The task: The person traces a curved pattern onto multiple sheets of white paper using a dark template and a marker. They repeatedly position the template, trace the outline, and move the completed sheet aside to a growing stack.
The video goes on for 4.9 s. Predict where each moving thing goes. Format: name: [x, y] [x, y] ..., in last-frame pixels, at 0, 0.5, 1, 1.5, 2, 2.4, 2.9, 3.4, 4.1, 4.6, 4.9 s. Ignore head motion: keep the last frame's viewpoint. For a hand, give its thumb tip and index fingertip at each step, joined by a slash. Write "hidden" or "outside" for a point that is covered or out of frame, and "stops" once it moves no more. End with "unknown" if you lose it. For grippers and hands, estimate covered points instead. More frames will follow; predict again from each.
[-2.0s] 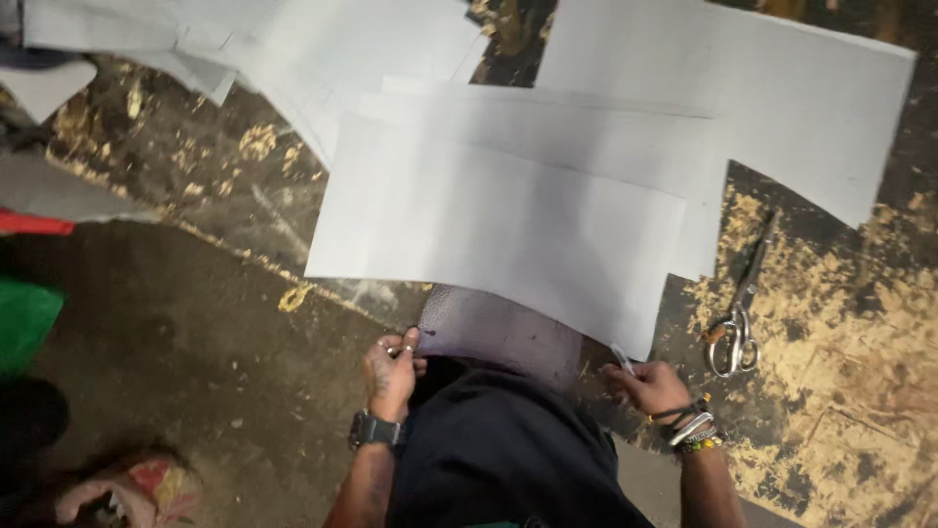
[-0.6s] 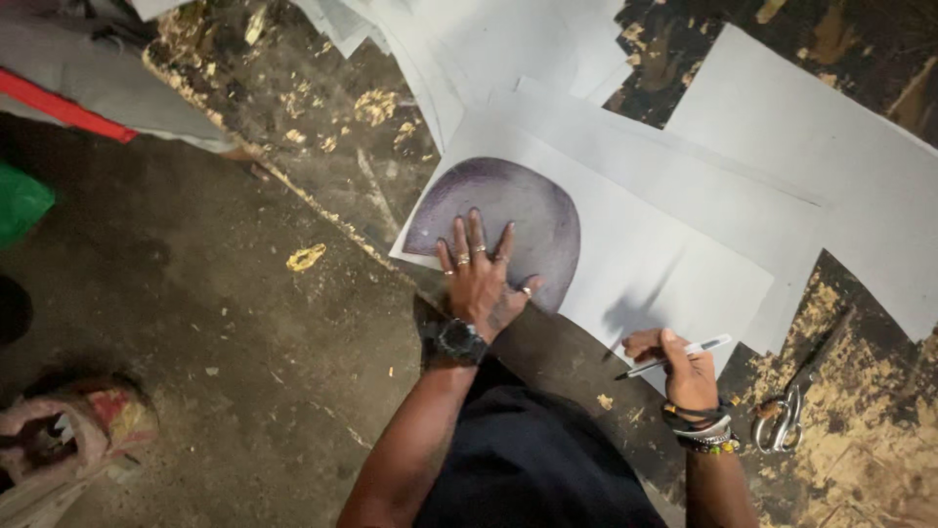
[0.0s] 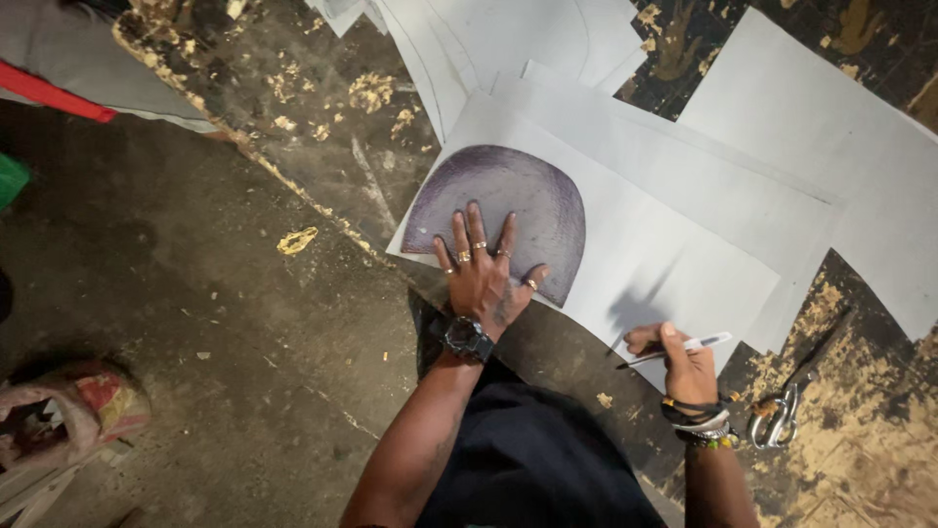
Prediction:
dark purple curved template: [501, 220] [501, 225] [510, 211] [507, 209] [495, 221] [495, 220] [498, 219] [525, 219] [524, 218] [522, 225] [612, 295]
white marker pen: [676, 351] [686, 288] [458, 186] [431, 197] [474, 149] [595, 156] [572, 371] [496, 277] [540, 274] [683, 362] [742, 399]
left hand: [546, 270]/[513, 212] [545, 274]/[512, 215] [542, 268]/[494, 216] [529, 274]/[512, 228] [544, 271]/[508, 212] [543, 270]/[510, 212] [543, 272]/[508, 214] [525, 222]/[519, 213] [523, 216]/[518, 212] [539, 247]/[526, 217] [631, 347]/[619, 286]
right hand: [669, 324]/[636, 337] [657, 272]/[626, 293] [441, 196]/[447, 205] [413, 219]/[418, 215] [453, 154]/[455, 157] [569, 155]/[572, 161] [556, 359]/[561, 364] [473, 279]/[466, 272] [520, 272]/[519, 268] [655, 349]/[653, 342] [730, 385]/[730, 374]

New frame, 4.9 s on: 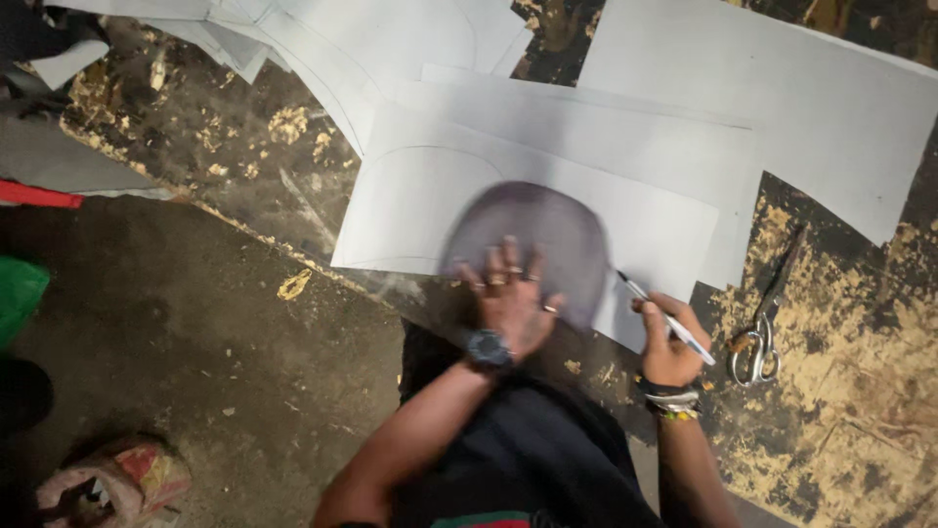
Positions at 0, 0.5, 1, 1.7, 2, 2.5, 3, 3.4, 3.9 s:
dark purple curved template: [528, 252] [582, 260] [574, 262] [577, 261] [580, 249] [583, 255] [575, 262] stops
white marker pen: [665, 317] [737, 361] [747, 368] [714, 316] [578, 267] [528, 253] [634, 209] [706, 318] [644, 376]
left hand: [559, 296]/[532, 242] [617, 309]/[600, 256] [616, 313]/[600, 260] [617, 312]/[602, 258] [608, 308]/[594, 267] [609, 308]/[595, 295] [615, 313]/[598, 260] [613, 316]/[597, 263] [611, 295]/[591, 263]
right hand: [651, 306]/[650, 296] [724, 343]/[726, 335] [733, 349]/[737, 341] [690, 299]/[690, 291] [555, 274]/[553, 267] [512, 265]/[509, 261] [609, 204]/[615, 205] [687, 298]/[684, 304] [614, 370]/[609, 359]

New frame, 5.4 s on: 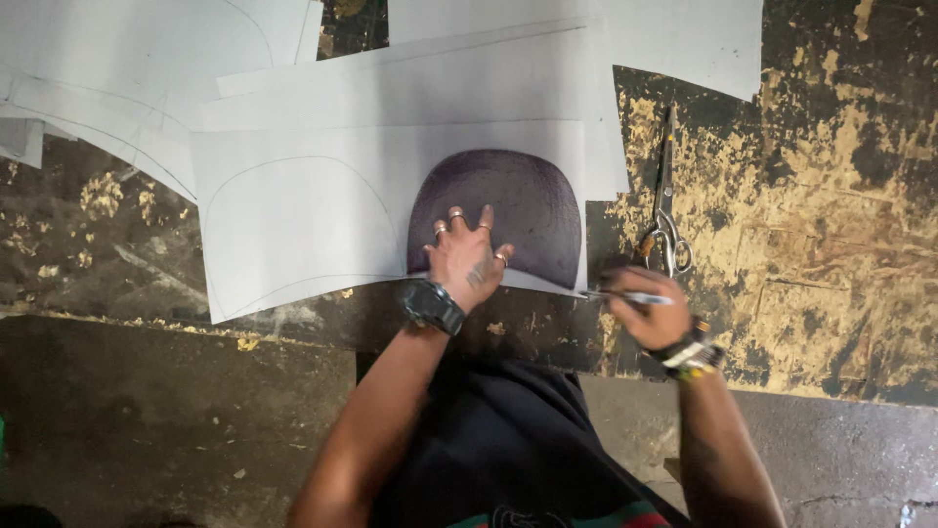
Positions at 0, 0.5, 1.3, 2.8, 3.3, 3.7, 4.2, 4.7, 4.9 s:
dark purple curved template: [494, 216] [514, 303] [509, 314] [509, 314] [509, 314] [478, 318] [150, 379] [396, 223] [405, 217]
white marker pen: [627, 296] [676, 279] [667, 268] [637, 230] [661, 263] [655, 259] [647, 250] [649, 252] [642, 247]
white paper sheet with curved edge: [393, 202] [393, 202] [337, 162] [96, 70] stops
white paper sheet with curved edge: [407, 92] [407, 92] [407, 92] [463, 178] [459, 194] [474, 180] [473, 191] stops
left hand: [508, 252]/[484, 208] [445, 283]/[424, 282] [92, 152]/[112, 154] [308, 230]/[261, 217] [441, 316]/[381, 278] [426, 348]/[353, 335] [152, 438]/[90, 421] [388, 267]/[326, 233] [451, 259]/[400, 216]
right hand: [609, 291]/[608, 290] [669, 274]/[660, 267] [658, 260]/[648, 256] [638, 234]/[646, 241] [640, 260]/[659, 267] [633, 253]/[651, 253] [621, 242]/[637, 243] [623, 245]/[639, 247] [616, 244]/[630, 242]

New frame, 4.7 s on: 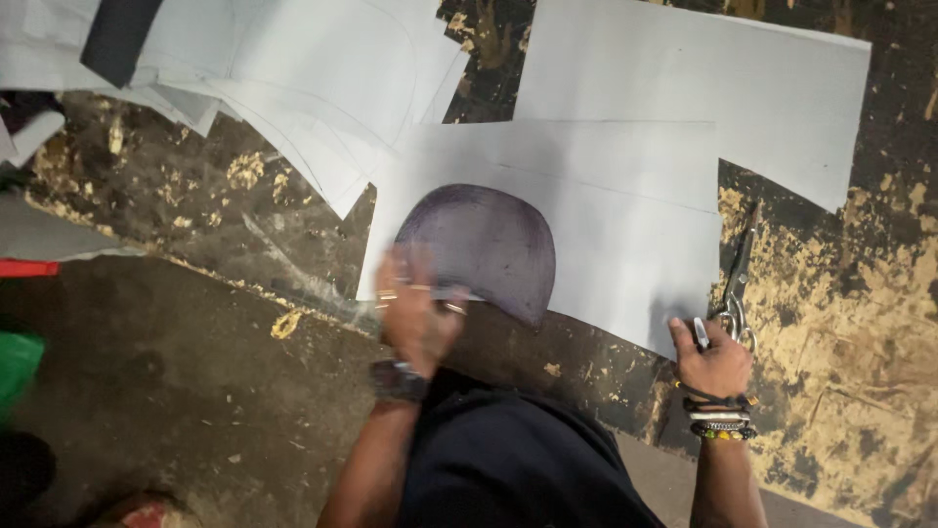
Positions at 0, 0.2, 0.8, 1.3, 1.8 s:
white marker pen: [701, 333] [697, 327] [687, 320] [666, 287] [561, 244]
left hand: [460, 287]/[417, 243] [516, 294]/[480, 244] [507, 282]/[465, 239] stops
right hand: [677, 321]/[690, 325] [672, 317]/[684, 319] [662, 308]/[673, 310] [688, 259]/[645, 263] [540, 246]/[535, 237]

